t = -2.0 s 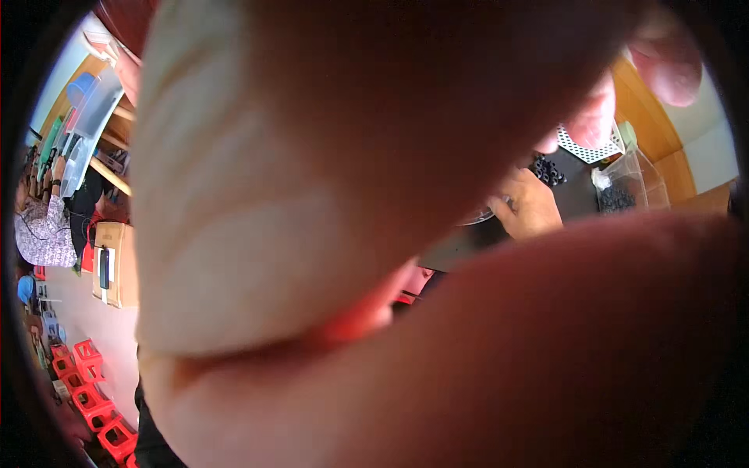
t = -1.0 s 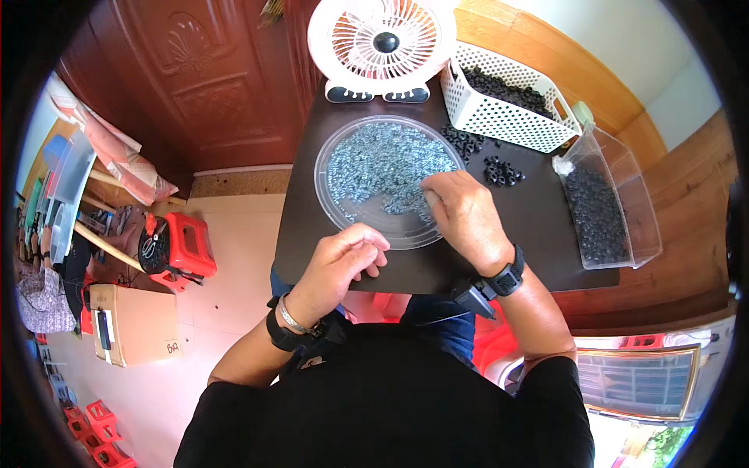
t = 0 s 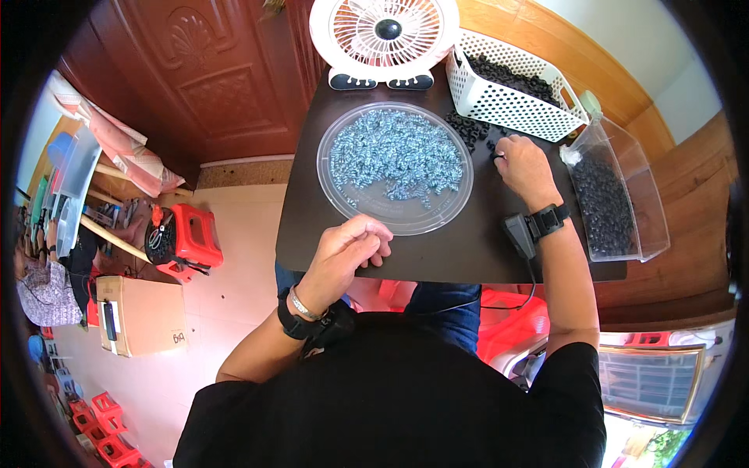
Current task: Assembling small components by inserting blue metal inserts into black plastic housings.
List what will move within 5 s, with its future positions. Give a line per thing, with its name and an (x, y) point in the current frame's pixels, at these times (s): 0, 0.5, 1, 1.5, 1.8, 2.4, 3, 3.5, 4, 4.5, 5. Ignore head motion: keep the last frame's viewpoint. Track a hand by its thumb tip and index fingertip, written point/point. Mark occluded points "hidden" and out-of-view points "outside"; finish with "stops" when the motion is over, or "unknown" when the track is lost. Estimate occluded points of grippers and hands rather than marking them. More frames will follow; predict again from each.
black plastic housing: hidden hidden (509, 193) (507, 185) (451, 229) (413, 246) (366, 238) (372, 243) stops
left hand: (375, 239)/(389, 239) (380, 236)/(394, 238) (379, 242)/(389, 243) (379, 239)/(392, 241) (421, 237)/(437, 234) (401, 240)/(414, 244) (361, 244)/(371, 242) (365, 249)/(374, 247) stops
right hand: (499, 160)/(503, 154) (502, 160)/(500, 157) (555, 189)/(556, 186) (504, 190)/(507, 184) (449, 241)/(455, 218) (403, 259)/(409, 233) (460, 199)/(457, 191) (426, 184)/(428, 178) (452, 200)/(460, 191) (457, 201)/(465, 196) (461, 196)/(460, 191)

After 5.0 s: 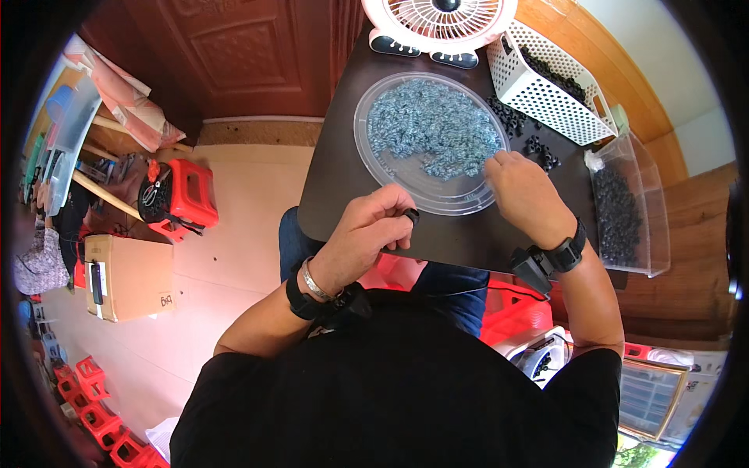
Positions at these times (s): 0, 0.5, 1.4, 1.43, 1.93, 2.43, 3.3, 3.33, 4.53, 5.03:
black plastic housing: (411, 216) (407, 214) (442, 235) (441, 236) (424, 218) (420, 221) (428, 217) stops
blue metal insert: hidden hidden (449, 226) (448, 225) (426, 213) (422, 217) (431, 214) (432, 214) hidden hidden
left hand: (405, 223)/(413, 222) (402, 223)/(412, 219) (439, 239)/(441, 226) (440, 241)/(442, 228) (427, 218)/(423, 220) (425, 225)/(420, 223) (431, 222)/(431, 222) stops
right hand: (497, 182)/(496, 177) (500, 188)/(495, 184) (463, 237)/(467, 225) (462, 238)/(466, 228) (527, 181)/(527, 182) (549, 137)/(550, 136) (546, 132)/(544, 129) (550, 132)/(546, 129) (452, 211)/(444, 202) (452, 216)/(445, 205)

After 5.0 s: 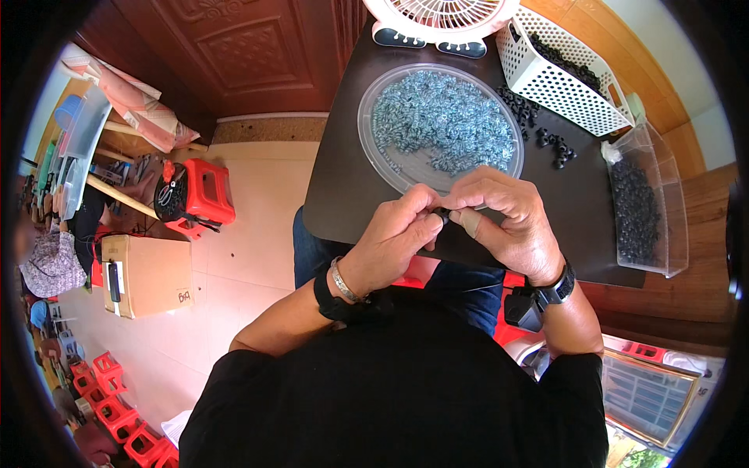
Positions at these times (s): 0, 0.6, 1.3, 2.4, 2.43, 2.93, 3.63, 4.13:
black plastic housing: (441, 215) (433, 201) (435, 207) (434, 211) (433, 210) (435, 209) stops
small black plastic plunger: (446, 213) (437, 198) (436, 201) (436, 205) (436, 205) (438, 204) (440, 198) hidden
left hand: (440, 218)/(439, 215) (431, 202)/(436, 207) (427, 201)/(440, 206) (428, 208)/(441, 216) (428, 206)/(439, 216) (430, 205)/(437, 215) (431, 200)/(439, 210) (435, 202)/(443, 215)
right hand: (460, 213)/(450, 202) (439, 224)/(442, 187) (431, 220)/(438, 189) (444, 216)/(443, 197) (443, 219)/(442, 197) (449, 212)/(447, 197) (435, 220)/(448, 192) (432, 220)/(444, 195)

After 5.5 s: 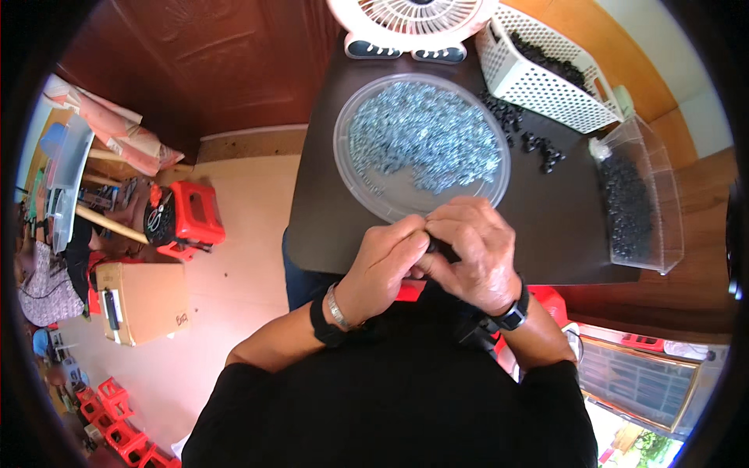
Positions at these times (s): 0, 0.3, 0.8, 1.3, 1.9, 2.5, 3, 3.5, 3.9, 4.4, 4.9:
black plastic housing: (547, 167) (547, 167) (547, 167) (546, 168) (507, 191) (401, 250) (409, 255) (406, 255) (404, 240) (414, 243) (414, 237)
blue metal insert: hidden hidden hidden hidden hidden hidden hidden hidden (455, 179) (423, 230) (419, 228)
left hand: (423, 236)/(429, 251) (416, 235)/(428, 250) (421, 241)/(429, 250) (425, 240)/(432, 252) (432, 253)/(435, 252) (416, 239)/(420, 248) (416, 255)/(423, 256) (416, 255)/(423, 254) (419, 237)/(426, 238) (422, 242)/(429, 239) (407, 229)/(417, 232)
right hand: (421, 252)/(434, 228) (553, 182)/(575, 169) (616, 154)/(619, 149) (540, 172)/(547, 165) (443, 266)/(441, 251) (487, 197)/(482, 187) (473, 175)/(479, 171) (466, 200)/(470, 191) (469, 178)/(460, 175) (436, 231)/(433, 225) (425, 246)/(418, 230)

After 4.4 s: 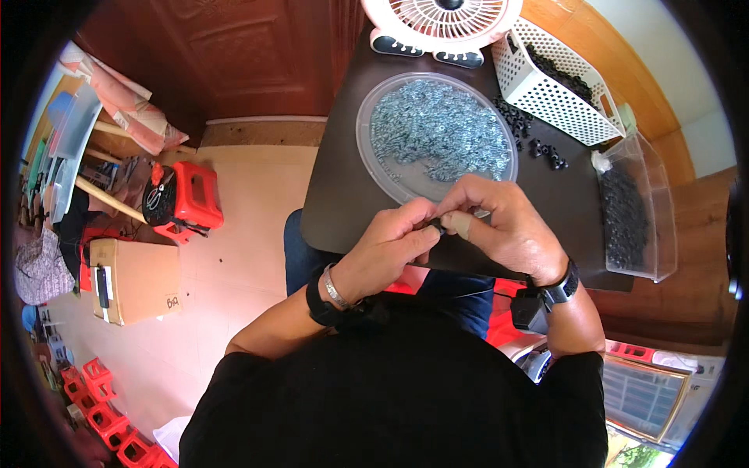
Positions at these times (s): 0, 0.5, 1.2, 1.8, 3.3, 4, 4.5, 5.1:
left hand: (435, 231)/(441, 229) (423, 216)/(430, 222) (425, 212)/(434, 221) (432, 219)/(439, 225) (435, 219)/(438, 227) (435, 216)/(442, 222) stops
right hand: (450, 220)/(448, 215) (440, 234)/(435, 216) (519, 145)/(524, 143) (536, 152)/(530, 151) (452, 209)/(447, 208) (447, 217)/(442, 206) (434, 229)/(445, 200) (447, 224)/(446, 207)

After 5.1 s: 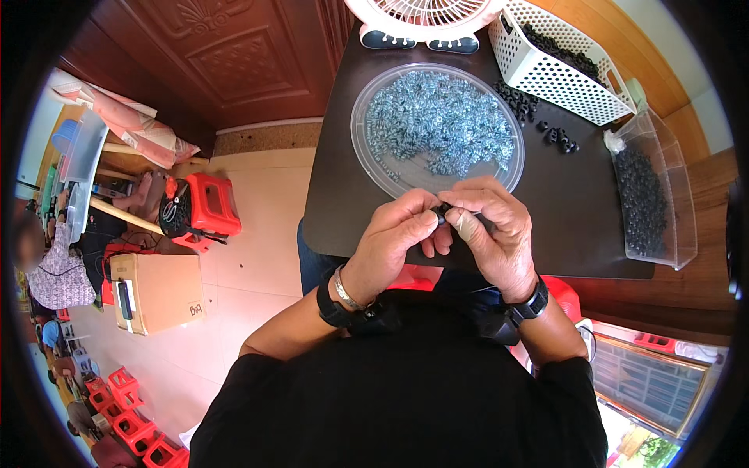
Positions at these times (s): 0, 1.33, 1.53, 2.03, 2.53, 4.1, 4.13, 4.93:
black plastic housing: (440, 214) (440, 223) (440, 224) (447, 221) (445, 220) (697, 176) (702, 177) hidden
left hand: (431, 212)/(447, 217) (425, 209)/(447, 215) (427, 207)/(445, 220) (431, 216)/(451, 235) (432, 210)/(446, 231) stops
right hand: (450, 219)/(447, 201) (431, 230)/(437, 203) (431, 232)/(438, 202) (443, 230)/(454, 197) (442, 230)/(448, 204) (680, 174)/(690, 168) (696, 173)/(705, 169) (545, 140)/(551, 134)

